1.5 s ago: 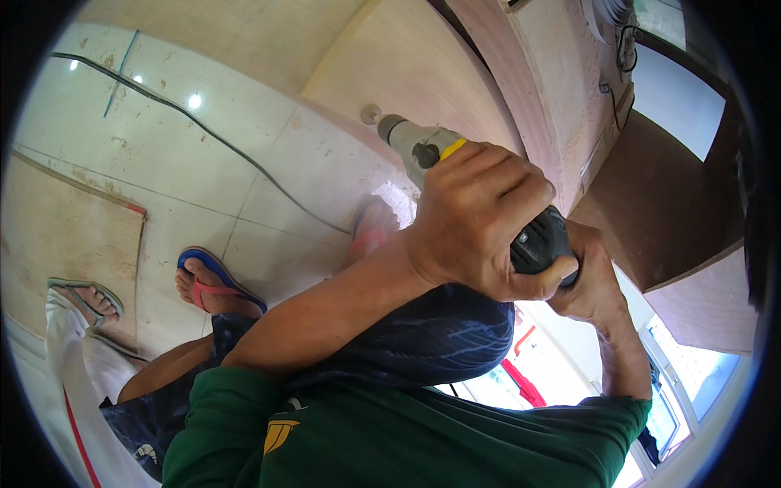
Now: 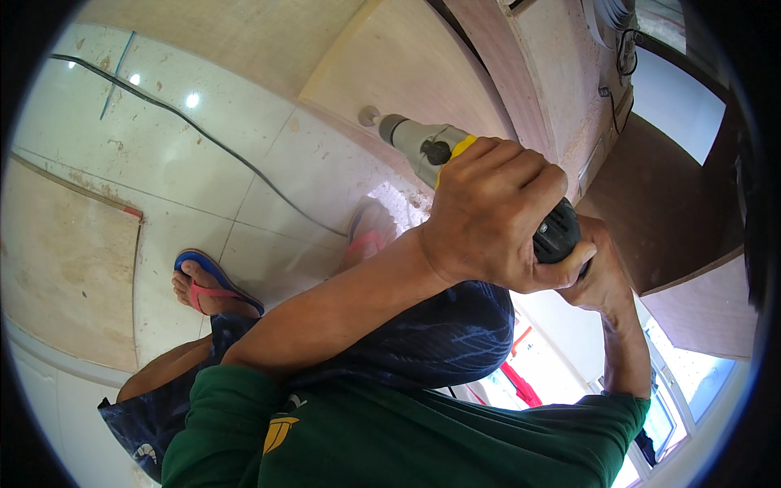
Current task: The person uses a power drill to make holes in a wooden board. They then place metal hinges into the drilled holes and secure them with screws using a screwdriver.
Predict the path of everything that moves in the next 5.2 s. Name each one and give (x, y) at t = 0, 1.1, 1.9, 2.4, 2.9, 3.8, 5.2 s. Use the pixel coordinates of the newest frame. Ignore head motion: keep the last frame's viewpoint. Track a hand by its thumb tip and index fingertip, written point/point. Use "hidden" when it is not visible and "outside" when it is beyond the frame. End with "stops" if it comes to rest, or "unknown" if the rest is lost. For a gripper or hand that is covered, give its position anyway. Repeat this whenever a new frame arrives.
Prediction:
left hand: (579, 244)/(553, 192) (579, 255)/(543, 207) (584, 234)/(559, 181) (582, 245)/(548, 194) (573, 253)/(547, 193) (580, 248)/(542, 192) (564, 269)/(538, 204)
right hand: (538, 275)/(538, 241) (537, 278)/(537, 246) (544, 269)/(545, 234) (540, 274)/(538, 236) (540, 281)/(536, 244) (536, 279)/(538, 236) (527, 287)/(528, 246)

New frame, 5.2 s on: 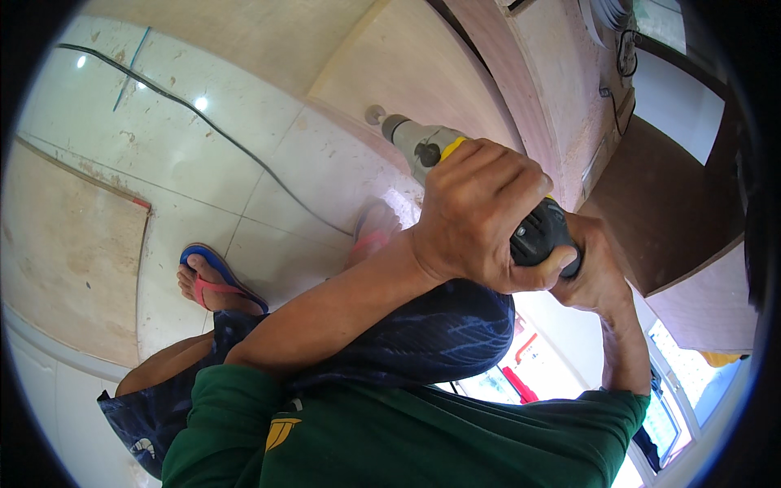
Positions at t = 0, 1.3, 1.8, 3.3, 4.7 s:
left hand: (567, 253)/(539, 191) (579, 244)/(548, 187) (577, 252)/(540, 194) (581, 242)/(550, 178) (576, 234)/(546, 176)
right hand: (531, 279)/(531, 238) (542, 269)/(540, 231) stops

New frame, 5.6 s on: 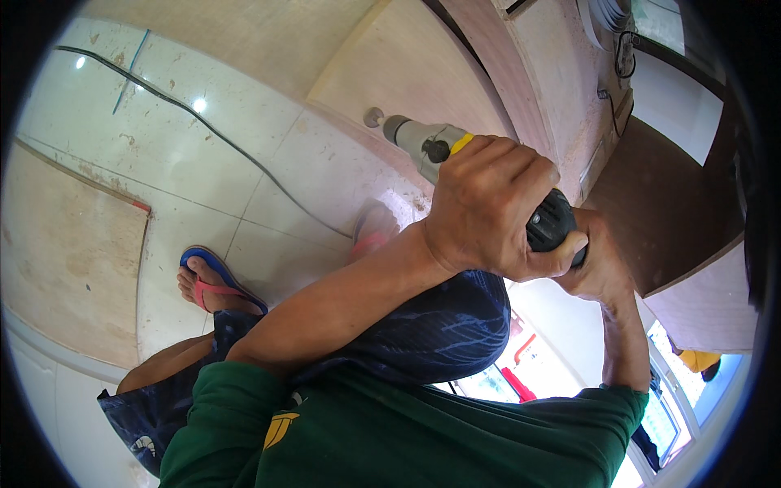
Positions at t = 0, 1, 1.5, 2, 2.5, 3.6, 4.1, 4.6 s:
yellow and black power drill: (453, 148) (440, 149) (451, 137) (455, 141) (452, 152) (433, 140) (447, 137) (452, 141)
left hand: (577, 238)/(542, 186) (572, 237)/(527, 190) (582, 218)/(546, 169) (582, 225)/(549, 175) (572, 242)/(542, 186) (566, 235)/(523, 183) (584, 224)/(536, 175) (581, 228)/(548, 172)

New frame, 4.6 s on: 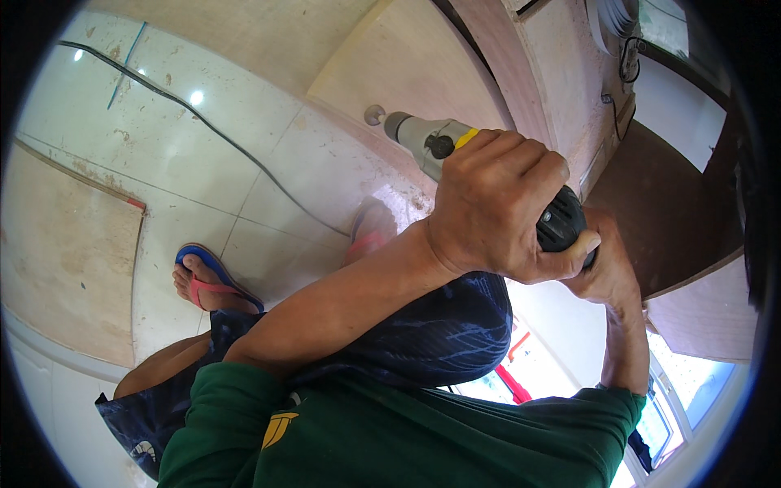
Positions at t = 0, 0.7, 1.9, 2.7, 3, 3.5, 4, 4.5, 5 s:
yellow and black power drill: (456, 144) (452, 161) (454, 141) (443, 149) (446, 144) stops
left hand: (585, 239)/(554, 180) (571, 264)/(536, 207) (590, 237)/(545, 184) (566, 248)/(544, 186) (583, 243)/(540, 186) (586, 242)/(540, 184) (580, 235)/(547, 179) (585, 239)/(540, 182) (576, 233)/(546, 179)
right hand: (543, 269)/(544, 234) (530, 284)/(532, 243) (546, 266)/(545, 225) (536, 276)/(537, 234) (543, 269)/(542, 228) stops

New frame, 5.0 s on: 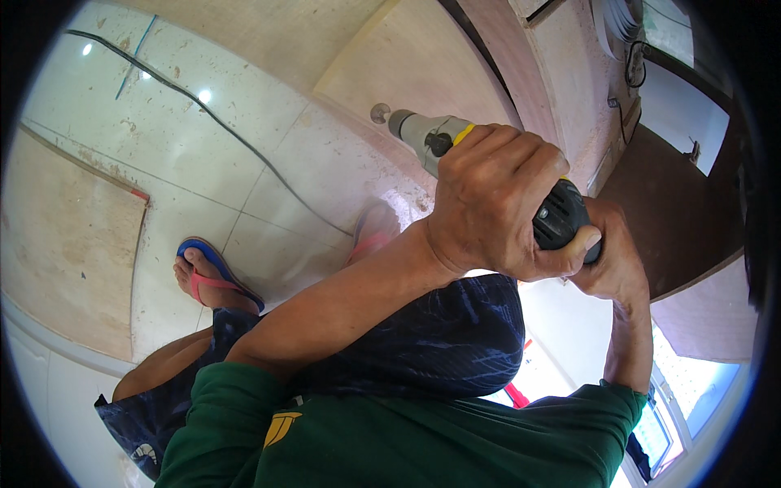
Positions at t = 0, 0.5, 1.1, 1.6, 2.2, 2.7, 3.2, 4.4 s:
yellow and black power drill: (455, 140) (454, 139) (490, 156) (486, 181) (500, 198) (486, 214) (483, 221) (471, 221)
small plywood board with round holes: (432, 81) (432, 81) (434, 78) (447, 93) (481, 126) (462, 136) (461, 140) (450, 120)
left hand: (584, 232)/(555, 177) (589, 230)/(547, 178) (327, 57)/(319, 52) (335, 82)/(327, 74) (341, 94)/(333, 88) (434, 67)/(442, 48) (427, 68)/(433, 49) (328, 110)/(315, 110)
right hand: (551, 268)/(548, 227) (552, 258)/(551, 217) (547, 227)/(549, 194) (533, 243)/(536, 223) (532, 258)/(537, 241) (525, 272)/(528, 249) (516, 288)/(524, 251) (507, 277)/(516, 249)

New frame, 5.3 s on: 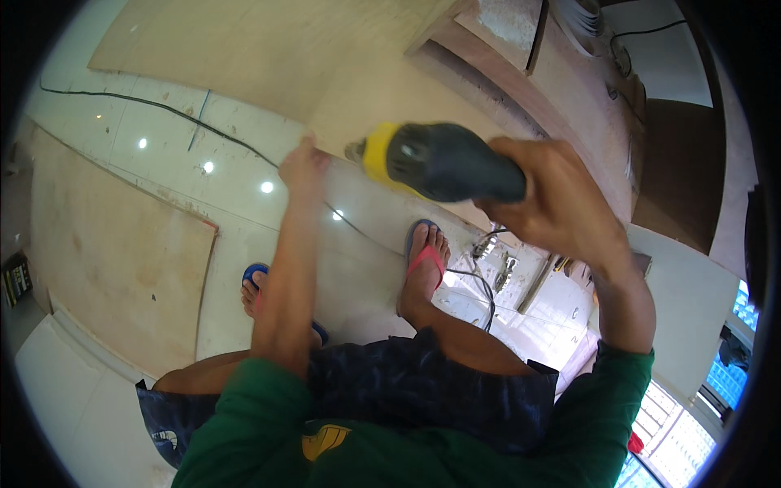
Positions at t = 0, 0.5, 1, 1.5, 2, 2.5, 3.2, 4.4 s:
yellow and black power drill: (417, 161) (341, 91) (349, 85) (357, 71) (438, 84) (441, 170) (418, 253) (412, 124)
small plywood board with round holes: (427, 110) (437, 144) stops
left hand: (310, 134)/(313, 141) (343, 166)/(344, 173) (413, 172)/(417, 179) (299, 197)/(287, 183) (246, 155)/(246, 154) (298, 128)/(317, 151) (316, 170)/(322, 181) (283, 150)/(287, 138)
right hand: (494, 199)/(489, 173) (410, 113)/(415, 86) (445, 99)/(454, 104) (413, 93)/(430, 77) (517, 138)/(508, 109) (508, 253)/(513, 202) (469, 334)/(476, 271) (455, 194)/(476, 157)

